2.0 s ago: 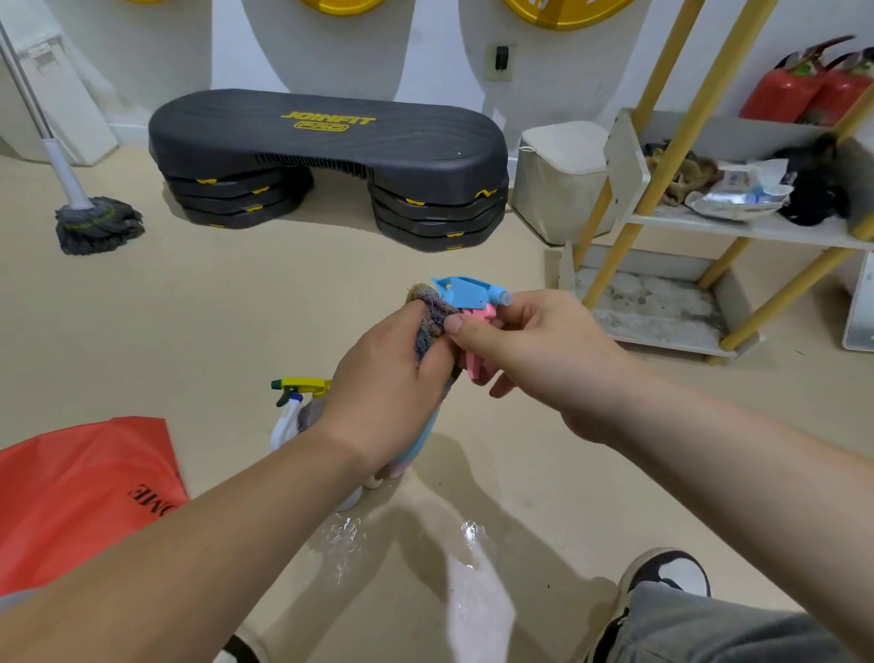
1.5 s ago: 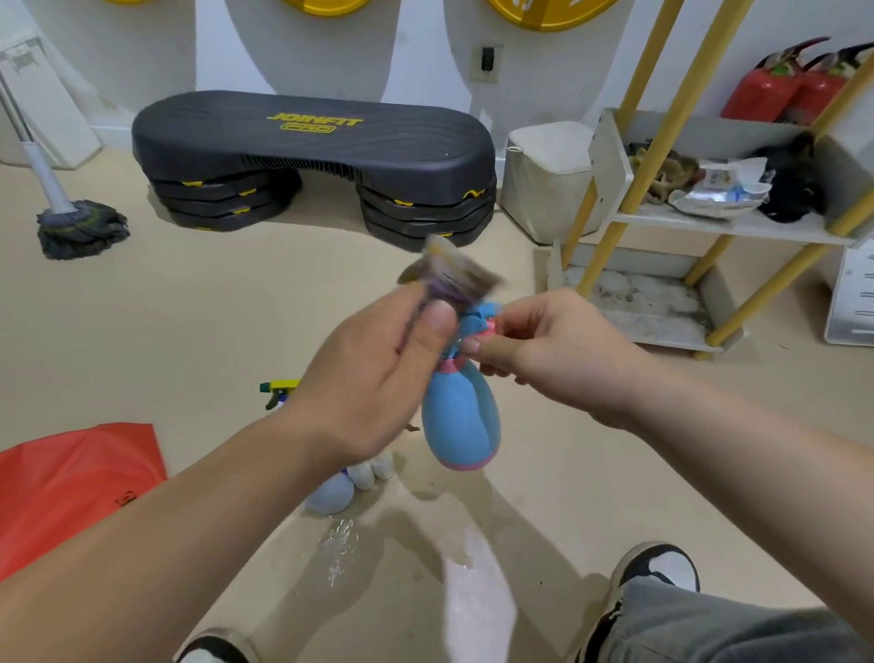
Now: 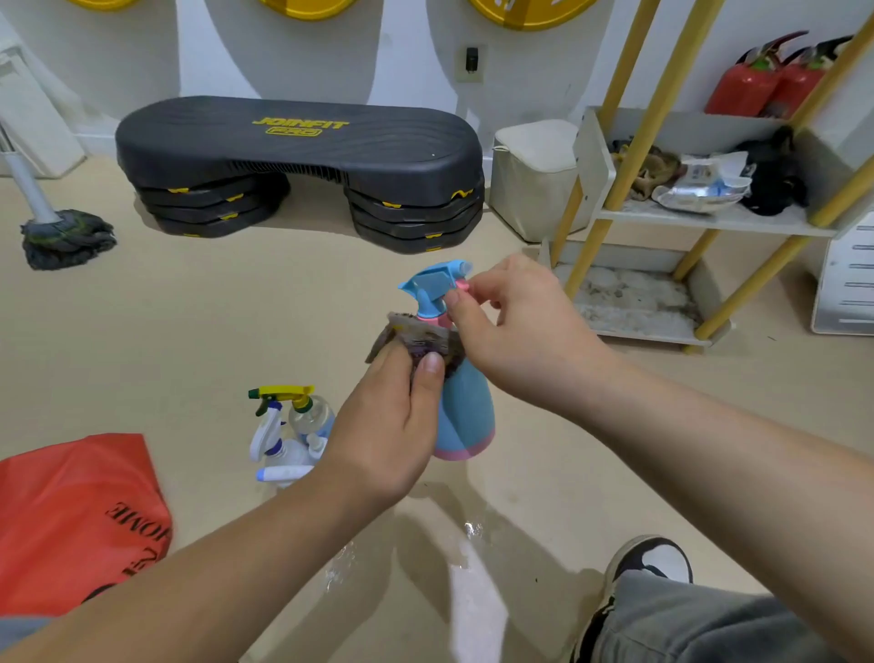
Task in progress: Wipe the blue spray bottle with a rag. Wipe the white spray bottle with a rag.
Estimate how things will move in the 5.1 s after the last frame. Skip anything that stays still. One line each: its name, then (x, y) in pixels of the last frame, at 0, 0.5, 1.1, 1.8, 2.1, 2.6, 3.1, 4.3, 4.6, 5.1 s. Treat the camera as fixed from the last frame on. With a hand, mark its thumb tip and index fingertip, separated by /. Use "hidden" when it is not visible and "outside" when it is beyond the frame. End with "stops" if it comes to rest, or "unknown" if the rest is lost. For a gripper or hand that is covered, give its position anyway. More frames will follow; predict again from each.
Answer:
blue spray bottle with pink trim: (462, 390) (442, 367) (427, 350) (439, 418) (423, 413) (449, 400) (438, 327) (539, 409) (557, 418) (557, 429)
gray striped rag: (417, 339) (396, 457) (388, 442) (495, 431) (400, 338) (434, 342) (441, 398) (489, 450) (518, 459) (490, 471)
left hand: (428, 356)/(437, 373) (401, 329)/(444, 367) (369, 360)/(396, 369) (424, 317)/(462, 328) (400, 324)/(420, 345) (432, 358)/(452, 353) (393, 330)/(421, 333) (493, 422)/(487, 420) (521, 430)/(513, 431) (495, 439)/(488, 446)
right hand: (455, 286)/(457, 325) (493, 260)/(472, 304) (493, 265)/(472, 301) (461, 281)/(446, 324) (453, 303)/(457, 347) (462, 303)/(461, 338) (500, 273)/(478, 311) (562, 386)/(565, 406) (573, 416)/(571, 426) (526, 455)/(535, 468)

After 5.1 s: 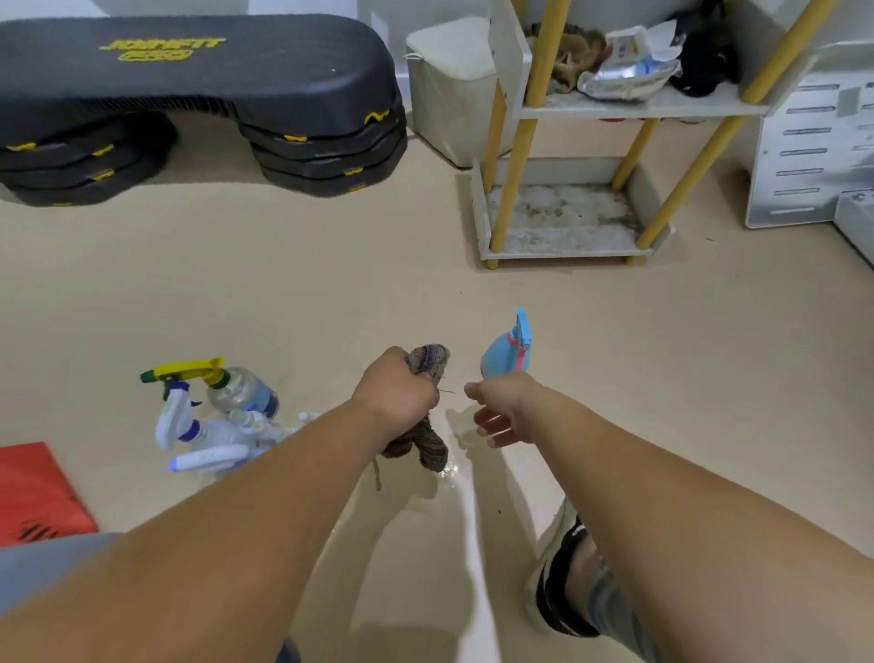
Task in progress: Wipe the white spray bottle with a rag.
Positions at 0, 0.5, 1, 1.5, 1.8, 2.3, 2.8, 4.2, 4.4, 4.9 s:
white spray bottle with pale blue nozzle: (223, 462) (223, 462) (223, 462) (245, 487) (262, 473) (374, 436) (390, 389) (432, 428) (454, 438) (421, 428)
gray striped rag: (426, 417) (299, 539) (194, 526) (229, 536) (218, 545) (264, 533) (174, 361) (325, 357) (272, 400) (242, 452)
left hand: (425, 383)/(423, 391) (277, 483)/(294, 492) (157, 505)/(143, 475) (220, 488)/(209, 499) (253, 440)/(212, 478) (296, 357)/(238, 410) (136, 236)/(191, 295) (305, 333)/(306, 337) (255, 267)/(282, 332) (250, 269)/(261, 334)
right hand: (469, 393)/(480, 405) (305, 446)/(313, 464) (252, 461)/(265, 480) (274, 488)/(289, 498) (278, 477)/(318, 459) (317, 355)/(345, 348) (353, 329)/(347, 328) (316, 366)/(327, 342) (280, 377)/(306, 332) (280, 378)/(328, 337)

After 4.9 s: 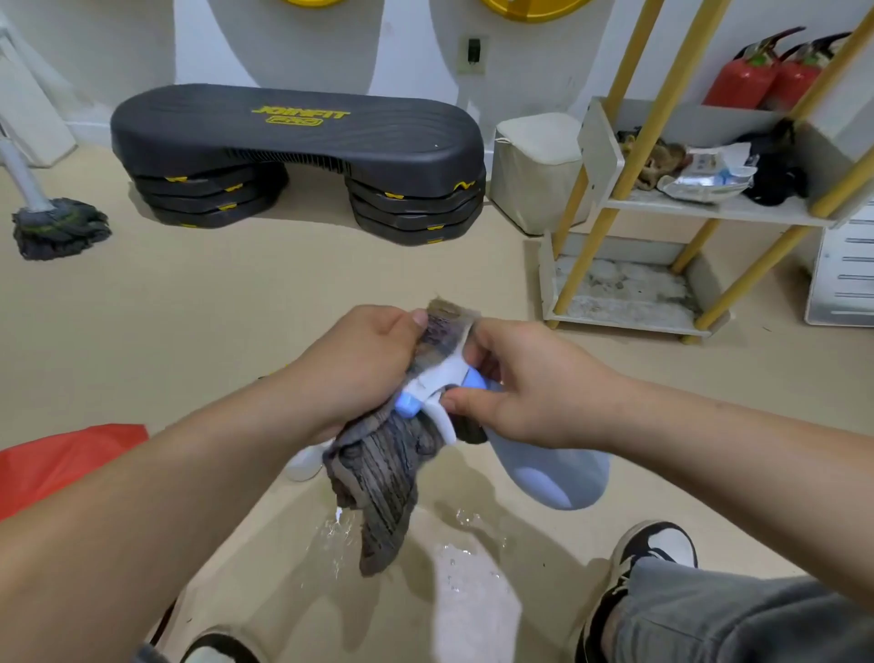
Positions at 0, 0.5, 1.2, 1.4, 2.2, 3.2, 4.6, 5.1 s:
white spray bottle with pale blue nozzle: (535, 455) (523, 444) (487, 411) (448, 420) (446, 388) (453, 386) (463, 438) (482, 440)
gray striped rag: (386, 451) (488, 328) (410, 418) (390, 435) (371, 340) (424, 295) (462, 362) (443, 372)
left hand: (416, 309)/(411, 360) (464, 321)/(464, 363) (459, 274)/(460, 314) (458, 311)/(436, 353) (329, 233)/(360, 275) (461, 322)/(457, 291) (499, 333)/(512, 356) (482, 317)/(518, 347)
right hand: (438, 396)/(473, 370) (451, 389)/(466, 380) (448, 353)/(452, 344) (440, 366)/(435, 357) (480, 290)/(459, 308) (468, 282)/(452, 282) (481, 283)/(462, 318) (478, 264)/(462, 302)

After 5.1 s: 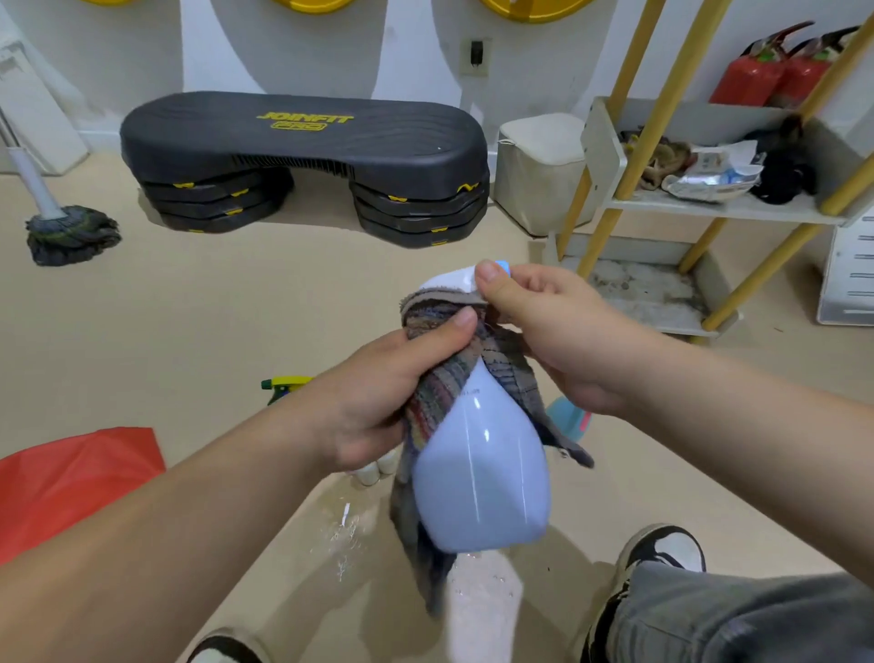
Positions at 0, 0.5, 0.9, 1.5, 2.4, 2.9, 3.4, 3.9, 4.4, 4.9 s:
white spray bottle with pale blue nozzle: (478, 444) (455, 422) (457, 397) (454, 428) (462, 379) (466, 387) (489, 381) (490, 343) (489, 336) (458, 386)
gray striped rag: (440, 376) (449, 325) (407, 363) (427, 344) (428, 316) (470, 319) (476, 358) (487, 373) (435, 353) (457, 328)
left hand: (478, 321)/(515, 350) (478, 321)/(485, 351) (383, 284)/(423, 313) (439, 292)/(441, 291) (432, 306)/(456, 342) (463, 332)/(486, 315) (475, 412)/(502, 334) (494, 381)/(481, 313) (416, 328)/(438, 314) (431, 320)/(454, 331)
right hand: (475, 268)/(460, 306) (470, 268)/(471, 311) (472, 279)/(480, 313) (469, 290)/(464, 332) (517, 269)/(494, 276) (507, 270)/(487, 280) (525, 256)/(501, 280) (533, 257)/(508, 270) (569, 248)/(549, 257) (512, 261)/(485, 271)

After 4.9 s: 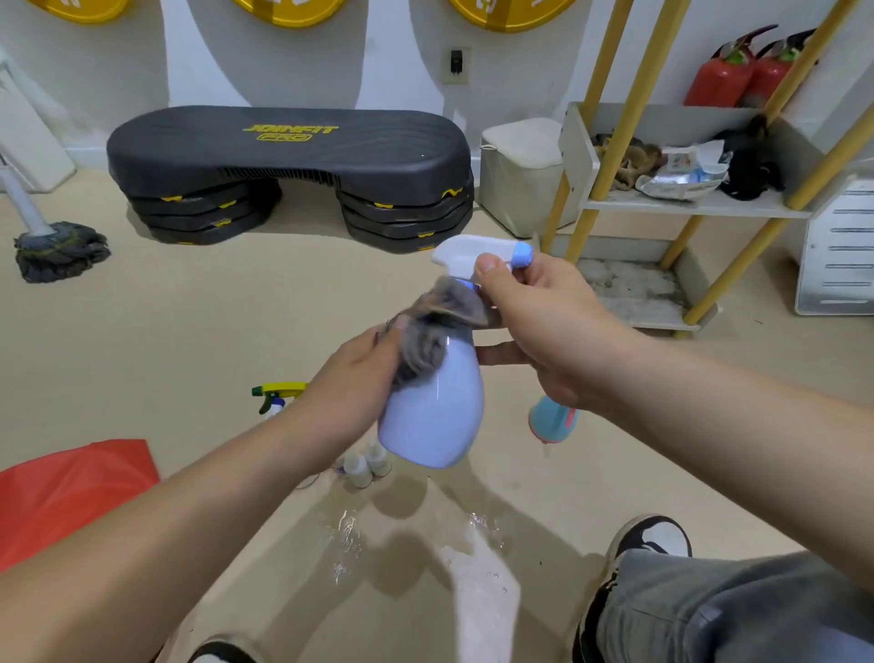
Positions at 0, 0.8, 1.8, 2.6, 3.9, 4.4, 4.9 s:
white spray bottle with pale blue nozzle: (437, 383) (425, 409) (450, 300) (452, 415) (434, 423) (458, 365) (494, 275)
gray striped rag: (434, 328) (435, 340) (437, 357) (446, 341) (438, 343) (404, 444) (475, 349)
left hand: (409, 321)/(433, 331) (433, 322)/(466, 331) (420, 364)/(417, 346) (443, 338)/(459, 368) (445, 330)/(441, 369) (399, 371)/(429, 389) (470, 372)/(458, 318)
right hand: (482, 262)/(459, 272) (457, 267)/(439, 284) (414, 295)/(455, 341) (465, 276)/(458, 315) (440, 317)/(435, 327) (487, 278)/(487, 292) (479, 309)/(472, 300)

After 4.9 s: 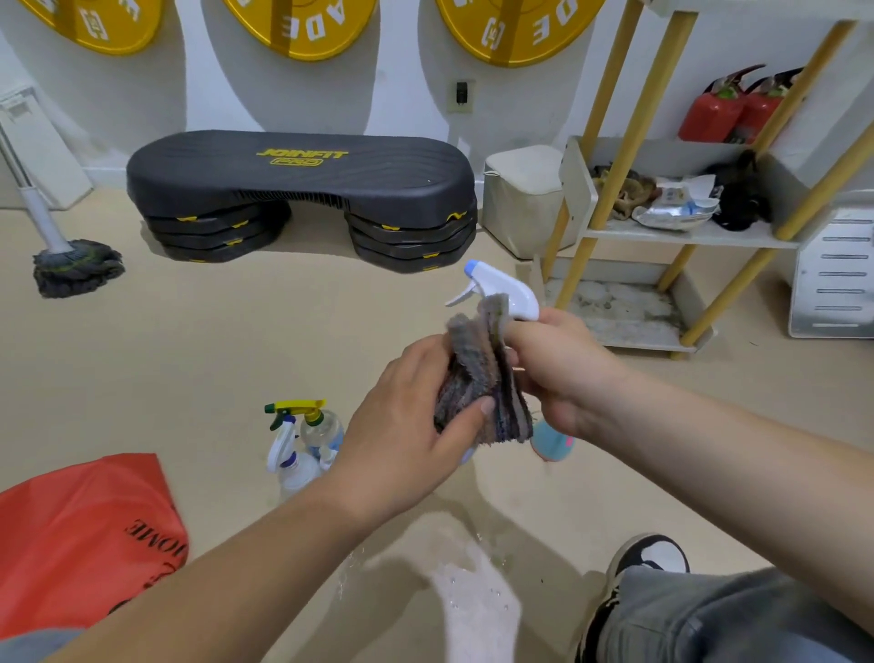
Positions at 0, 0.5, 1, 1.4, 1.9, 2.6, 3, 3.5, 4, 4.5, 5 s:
white spray bottle with pale blue nozzle: (500, 308) (501, 309) (466, 354) (461, 343) (450, 453) (434, 330) (449, 337) (471, 383) (438, 425) (480, 388) (480, 446)
gray striped rag: (482, 376) (472, 375) (428, 383) (414, 362) (423, 409) (427, 398) (442, 419) (440, 431) (433, 425) (451, 470) (437, 493)
left hand: (478, 398)/(467, 347) (482, 405)/(467, 342) (439, 359)/(457, 357) (416, 368)/(416, 377) (442, 355)/(482, 381) (436, 347)/(421, 351) (431, 370)/(433, 376) (440, 354)/(467, 364) (456, 351)/(476, 373) (446, 359)/(487, 404) (435, 423)/(428, 457)
right hand: (486, 338)/(480, 331) (479, 312)/(467, 321) (512, 286)/(507, 292) (494, 289)/(491, 285) (449, 344)/(443, 346) (424, 352)/(448, 369) (453, 338)/(475, 357) (495, 312)/(473, 315) (467, 327)/(470, 339) (480, 290)/(491, 301) (477, 391)/(484, 391)

